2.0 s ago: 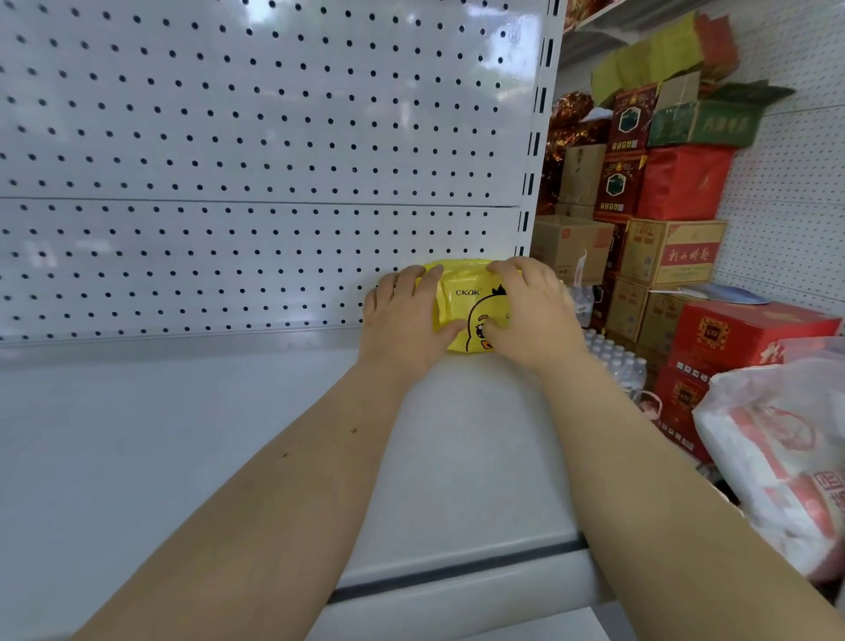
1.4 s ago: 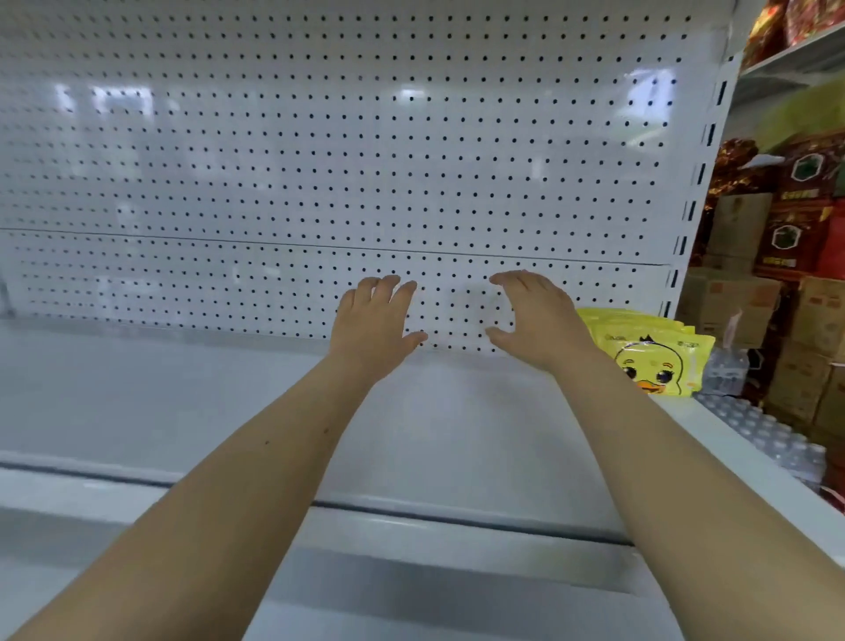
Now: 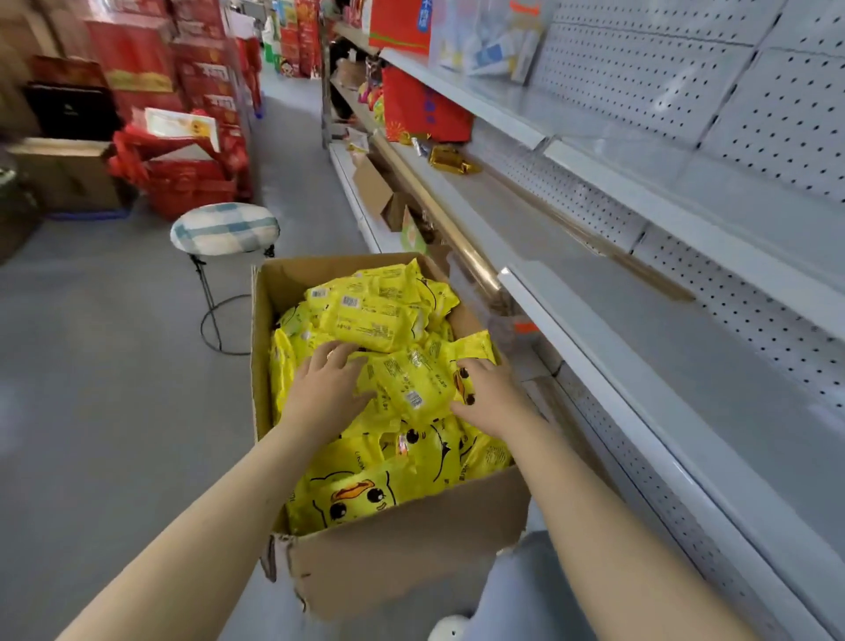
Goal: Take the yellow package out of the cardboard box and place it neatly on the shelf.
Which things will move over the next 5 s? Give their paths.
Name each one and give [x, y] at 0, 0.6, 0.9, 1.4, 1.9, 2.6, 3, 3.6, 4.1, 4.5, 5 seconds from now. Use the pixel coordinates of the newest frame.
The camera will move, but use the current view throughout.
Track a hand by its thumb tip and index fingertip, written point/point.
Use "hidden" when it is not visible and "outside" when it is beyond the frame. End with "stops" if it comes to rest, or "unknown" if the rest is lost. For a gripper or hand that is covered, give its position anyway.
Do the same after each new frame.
yellow duck wipes pack: [412, 383] [408, 385] [407, 386] [450, 367] [488, 369] [449, 443] [444, 435] [453, 417] [503, 351] [547, 365] [698, 387]
yellow duck wipes pack: hidden [312, 355] [321, 360] [335, 348] [391, 377] [381, 412] [374, 424] [362, 446] [397, 394] [478, 351] [614, 364]
left hand: [376, 387]/[366, 347] [351, 394]/[331, 341] [322, 383]/[310, 349] [334, 337]/[331, 317] [359, 340]/[347, 326] [366, 357]/[343, 371] [373, 381]/[333, 367] [380, 417]/[356, 407] [398, 355]/[387, 348] [484, 325]/[470, 319] [651, 369]/[619, 324]
right hand: [447, 400]/[458, 356] [420, 412]/[432, 364] [404, 396]/[443, 378] [449, 359]/[469, 333] [492, 351]/[513, 314] [459, 408]/[462, 398] [441, 436]/[434, 387] [451, 411]/[458, 385] [510, 342]/[521, 338] [546, 367]/[548, 361] [685, 388]/[717, 360]

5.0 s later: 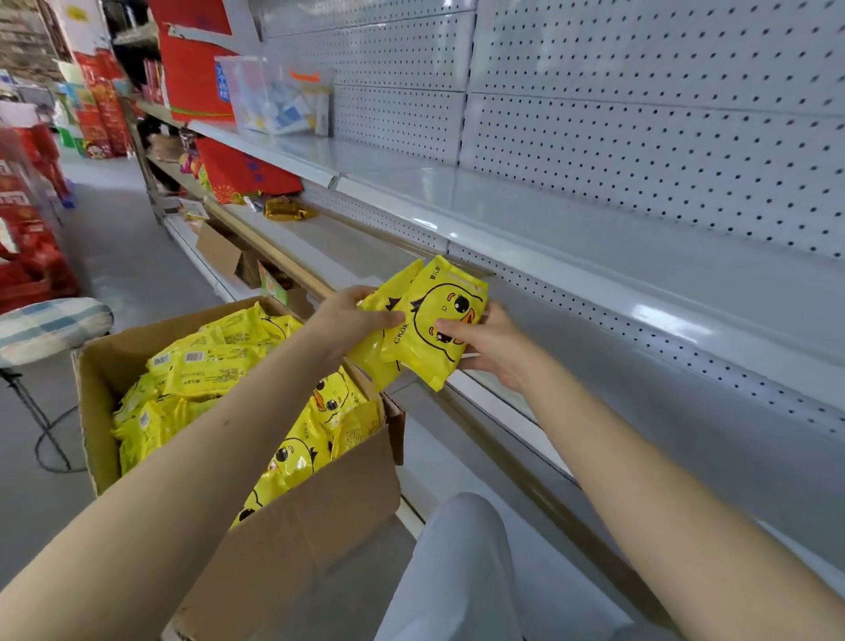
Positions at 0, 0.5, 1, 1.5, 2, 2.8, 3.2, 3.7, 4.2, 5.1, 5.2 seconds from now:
yellow duck wipes pack: [438, 321] [536, 302] outside outside outside outside outside outside outside hidden hidden
yellow duck wipes pack: [385, 324] [479, 272] [702, 209] outside outside outside outside outside outside outside outside
left hand: [406, 319]/[388, 297] [496, 275]/[493, 248] [722, 189]/[700, 179] outside outside outside outside outside outside outside outside
right hand: [433, 325]/[460, 302] [542, 275]/[549, 258] outside outside outside outside outside outside outside outside outside

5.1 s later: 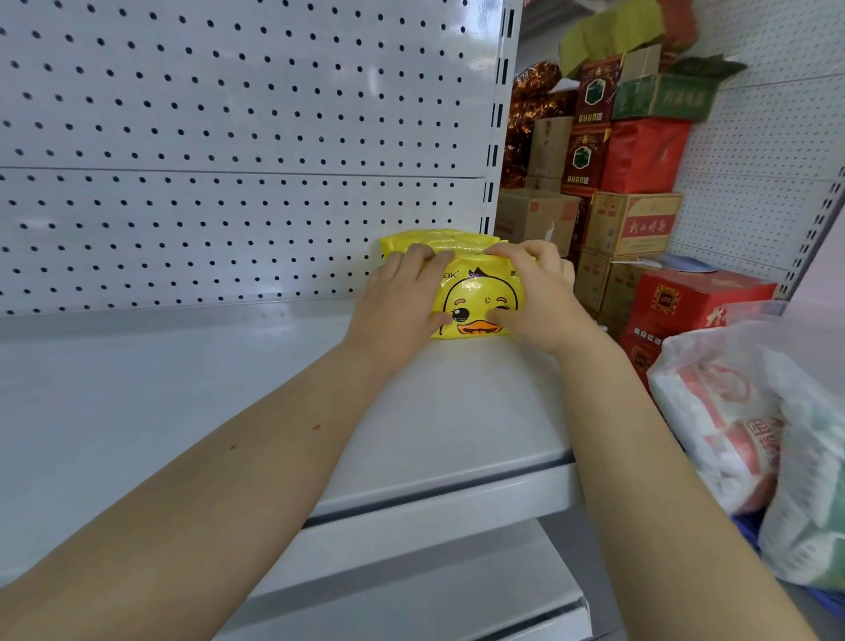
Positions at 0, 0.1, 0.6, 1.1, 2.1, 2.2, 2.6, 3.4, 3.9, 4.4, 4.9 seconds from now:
left hand: [449, 316]/[446, 246] [449, 315]/[445, 246] [448, 306]/[427, 238] [281, 286]/[261, 225] unknown
right hand: [490, 313]/[485, 252] [488, 313]/[483, 252] [488, 310]/[482, 244] [377, 276]/[367, 227] unknown

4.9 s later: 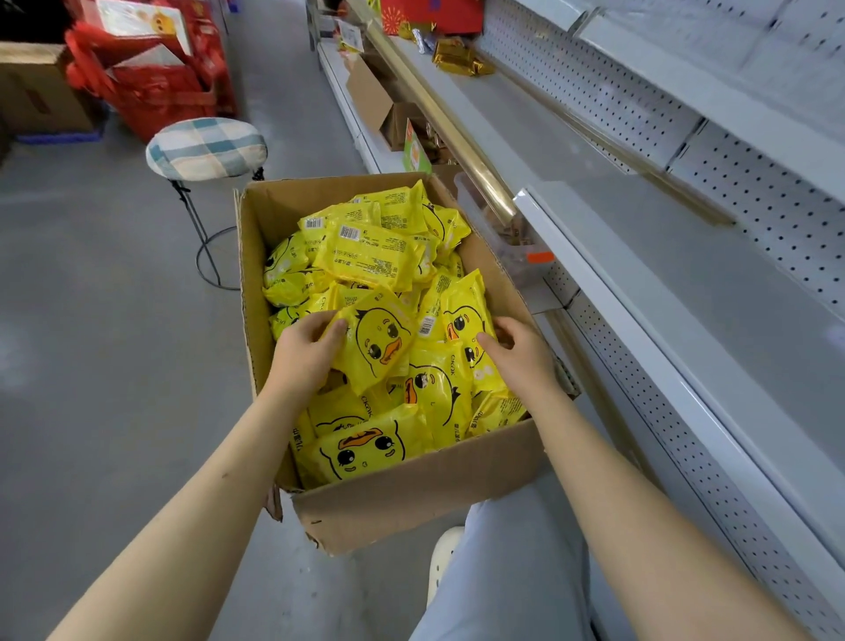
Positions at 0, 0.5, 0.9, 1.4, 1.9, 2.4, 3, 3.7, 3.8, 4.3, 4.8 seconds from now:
yellow duck wipes pack: [470, 330] [472, 309] [595, 232] outside hidden hidden hidden hidden hidden hidden hidden
yellow duck wipes pack: [374, 338] [378, 335] [453, 253] outside hidden hidden hidden hidden hidden hidden hidden
left hand: [341, 318]/[339, 313] [369, 314]/[347, 314] [447, 225]/[437, 206] outside unknown
right hand: [478, 331]/[485, 318] [487, 305]/[492, 294] [622, 207]/[618, 215] outside unknown

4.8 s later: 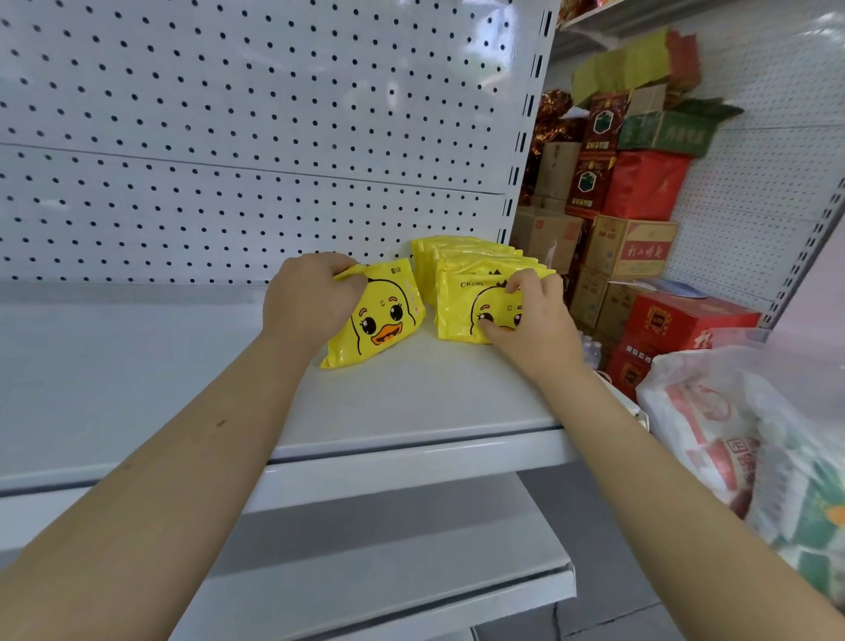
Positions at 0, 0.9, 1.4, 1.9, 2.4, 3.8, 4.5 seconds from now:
yellow duck wipes pack: [486, 305] [487, 303] [487, 302] [494, 307] [510, 311] hidden hidden
yellow duck wipes pack: [375, 315] [377, 314] [377, 315] [364, 317] [395, 330] [513, 317] [512, 314]
left hand: [358, 270]/[367, 274] [358, 273]/[369, 275] [359, 273]/[369, 272] [349, 274]/[357, 283] [389, 283]/[402, 282] [496, 330]/[502, 268] [484, 335]/[496, 272]
right hand: [481, 321]/[507, 289] [459, 330]/[506, 273] [459, 328]/[500, 273] [477, 328]/[508, 279] [476, 309]/[490, 276] [535, 339]/[535, 287] [530, 337]/[532, 286]

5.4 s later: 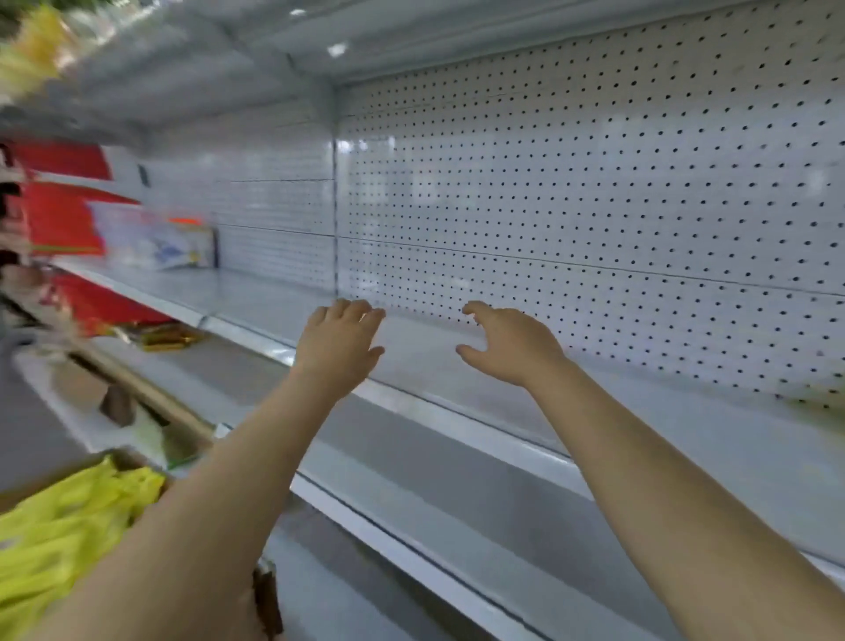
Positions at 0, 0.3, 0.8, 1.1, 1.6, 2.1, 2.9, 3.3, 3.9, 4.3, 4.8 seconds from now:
yellow duck wipes pack: hidden outside outside outside outside outside [122, 614] [155, 568] [154, 603] [166, 603] [163, 577]
left hand: [385, 343]/[383, 303] [135, 390]/[127, 348] outside outside outside outside outside [1, 639]/outside outside outside outside
right hand: [456, 343]/[463, 305] [234, 388]/[234, 346] [105, 578]/[115, 526] [96, 611]/[113, 564] outside/[11, 631] outside/[42, 610] [81, 612]/[102, 580] [133, 562]/[146, 527] [113, 595]/[118, 573] [111, 608]/[169, 554] [128, 572]/[147, 542]

